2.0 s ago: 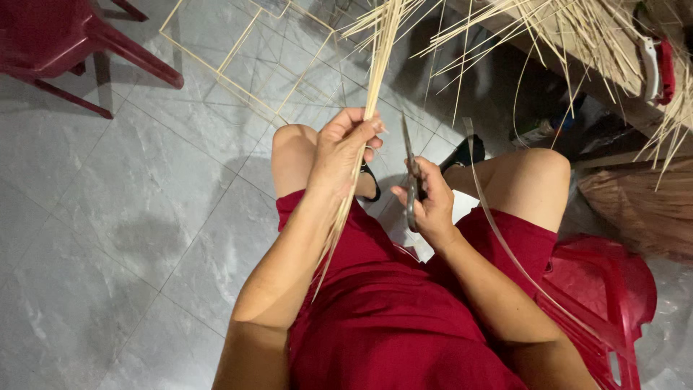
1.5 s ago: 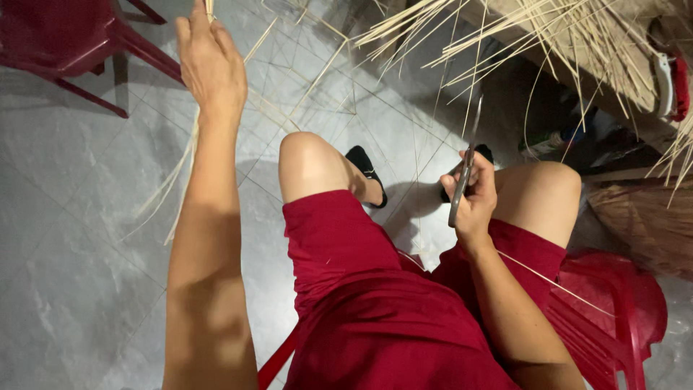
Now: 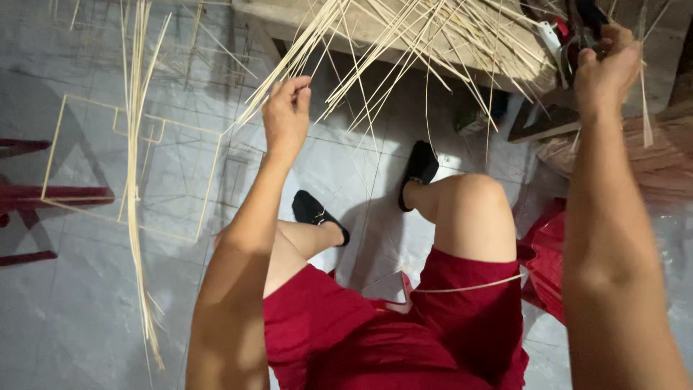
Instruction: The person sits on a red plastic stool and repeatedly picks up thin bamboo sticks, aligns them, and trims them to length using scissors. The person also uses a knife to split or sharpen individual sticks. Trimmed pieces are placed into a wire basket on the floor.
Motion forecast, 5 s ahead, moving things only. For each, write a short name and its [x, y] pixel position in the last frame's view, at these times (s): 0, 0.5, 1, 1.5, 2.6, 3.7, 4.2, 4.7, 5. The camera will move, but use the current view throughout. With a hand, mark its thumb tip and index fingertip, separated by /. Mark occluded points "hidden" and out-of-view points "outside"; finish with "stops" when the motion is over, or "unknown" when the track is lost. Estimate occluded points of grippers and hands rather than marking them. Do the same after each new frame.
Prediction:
metal scissors: [577, 35] [591, 48] stops
shorter bundle of bamboo sticks: [392, 38] [392, 38] [392, 38] [392, 38] [392, 38] [412, 41] [412, 48] [420, 81] [415, 83]
left hand: [307, 88]/[306, 79] [306, 50]/[299, 41] [313, 34]/[311, 29] [259, 6]/[258, 29] [361, 56]/[351, 63] [389, 67]/[383, 64] [415, 78]/[378, 56] [422, 96]/[413, 59] [420, 88]/[423, 78]
right hand: [591, 56]/[602, 32] [416, 69]/[412, 64] [355, 98]/[359, 85] [364, 79]/[362, 71] [448, 28]/[432, 31] [498, 64]/[503, 59] [494, 61]/[498, 71] [498, 64]/[498, 68] [508, 56]/[503, 63]

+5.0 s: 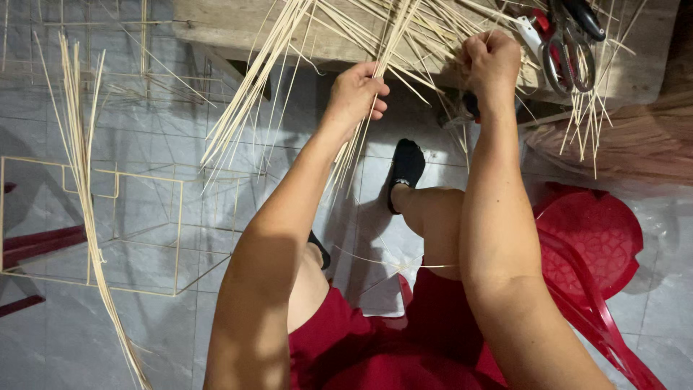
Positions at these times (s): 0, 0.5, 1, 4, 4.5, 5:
shorter bundle of bamboo sticks: [377, 76] [378, 73] [377, 72] [336, 39] [389, 70] [380, 85]
left hand: [382, 80]/[385, 69] [378, 78]/[388, 76] [375, 77]/[387, 80] [344, 35]/[353, 15] [383, 85]/[391, 83] [361, 129]/[373, 132]
right hand: [472, 38]/[467, 46] [447, 44]/[454, 44] [456, 29]/[461, 31] unknown

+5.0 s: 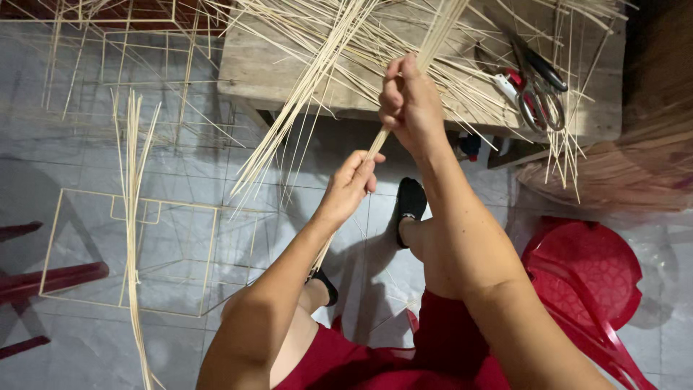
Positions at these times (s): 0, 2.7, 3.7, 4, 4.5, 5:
shorter bundle of bamboo sticks: [388, 125] hidden [160, 240] [181, 185] [290, 131] [339, 152]
thin bamboo tying strip: hidden hidden [334, 195] [329, 188] [346, 149] [366, 143]
right hand: [413, 58]/[393, 78] [352, 196]/[351, 203] [351, 201]/[354, 200] [348, 195]/[345, 191] [371, 181]/[363, 179] [382, 159]/[372, 154]

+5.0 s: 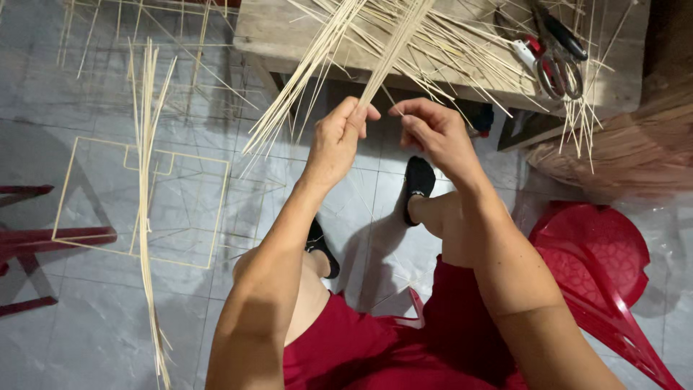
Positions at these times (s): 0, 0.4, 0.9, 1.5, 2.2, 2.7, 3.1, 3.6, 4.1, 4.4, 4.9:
shorter bundle of bamboo sticks: [362, 105] [358, 106] [392, 123] [395, 123] [363, 113] [392, 124] [369, 103] [378, 99] [368, 109] [360, 110] [366, 111]
thin bamboo tying strip: [390, 100] [380, 112] [371, 106] [408, 147] [371, 117] [390, 135] [406, 90] [401, 137] [373, 113] [369, 117] [379, 110]
left hand: [363, 103]/[373, 112] [360, 105]/[365, 83] [382, 130]/[388, 118] [387, 127]/[397, 114] [361, 116]/[366, 105] [381, 132]/[393, 118] [368, 109]/[373, 96] [367, 112]/[377, 92] [370, 113]/[374, 98] [362, 111]/[363, 107] [366, 114]/[365, 104]
right hand: [406, 118]/[395, 113] [395, 127]/[386, 122] [398, 107]/[398, 103] [410, 91]/[410, 90] [381, 126]/[382, 120] [396, 110]/[397, 104] [431, 81]/[424, 79] [395, 100]/[377, 108] [374, 115]/[372, 116] [371, 117]/[378, 118] [383, 101]/[386, 110]

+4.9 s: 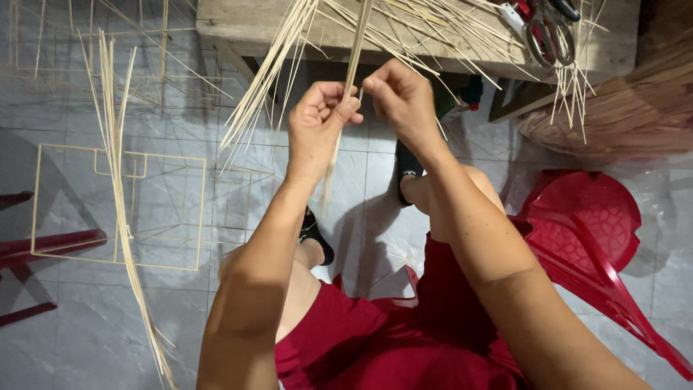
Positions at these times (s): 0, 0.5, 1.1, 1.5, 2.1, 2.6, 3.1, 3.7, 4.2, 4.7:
metal scissors: [544, 17] [544, 17] [544, 17] [544, 17] [544, 17] [550, 21] [553, 29] [553, 29] [563, 29] [567, 29]
shorter bundle of bamboo sticks: [348, 94] [347, 95] [359, 96] [361, 99] [349, 92] [317, 71] stops
thin bamboo tying strip: [361, 93] [363, 91] [368, 93] [376, 83] [358, 110] [356, 104] [353, 101] [375, 110] stops
left hand: [348, 98]/[346, 88] [352, 98]/[351, 88] [359, 101]/[361, 84] [362, 105]/[364, 87] [355, 97]/[355, 90] [324, 70]/[320, 64] [331, 69]/[325, 61] stops
right hand: [365, 83]/[368, 93] [369, 82]/[371, 86] [374, 85]/[376, 97] [386, 72]/[383, 89] [366, 110]/[372, 127] [551, 36]/[561, 14] [556, 44]/[566, 31] [553, 47]/[566, 35] [560, 44]/[574, 26] [577, 45]/[584, 26]

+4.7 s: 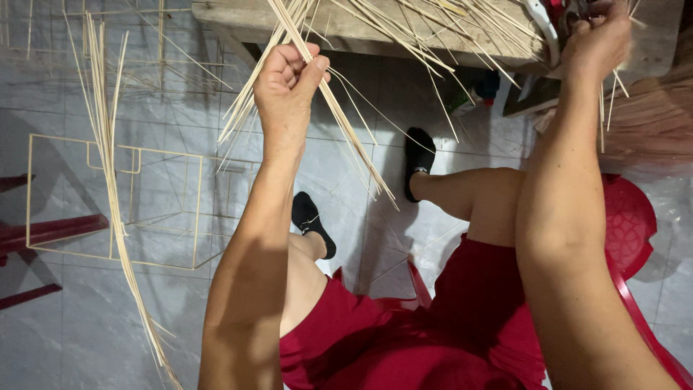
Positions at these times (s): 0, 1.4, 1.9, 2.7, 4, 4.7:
metal scissors: [579, 13] [606, 22] [555, 16] [557, 11] [453, 43] [328, 95]
shorter bundle of bamboo sticks: [312, 64] [326, 59] [394, 41] [447, 36] [308, 10] [266, 34]
thin bamboo tying strip: [371, 106] [380, 101] [431, 27] hidden hidden hidden
left hand: [322, 59]/[315, 53] [336, 55]/[329, 48] [401, 39]/[401, 20] [451, 38]/[457, 32] outside [257, 17]/[252, 1]
right hand: [587, 29]/[596, 8] [581, 47]/[630, 14] [563, 39]/[576, 18] [556, 48]/[568, 18] [444, 79]/[444, 16] [355, 131]/[340, 66]

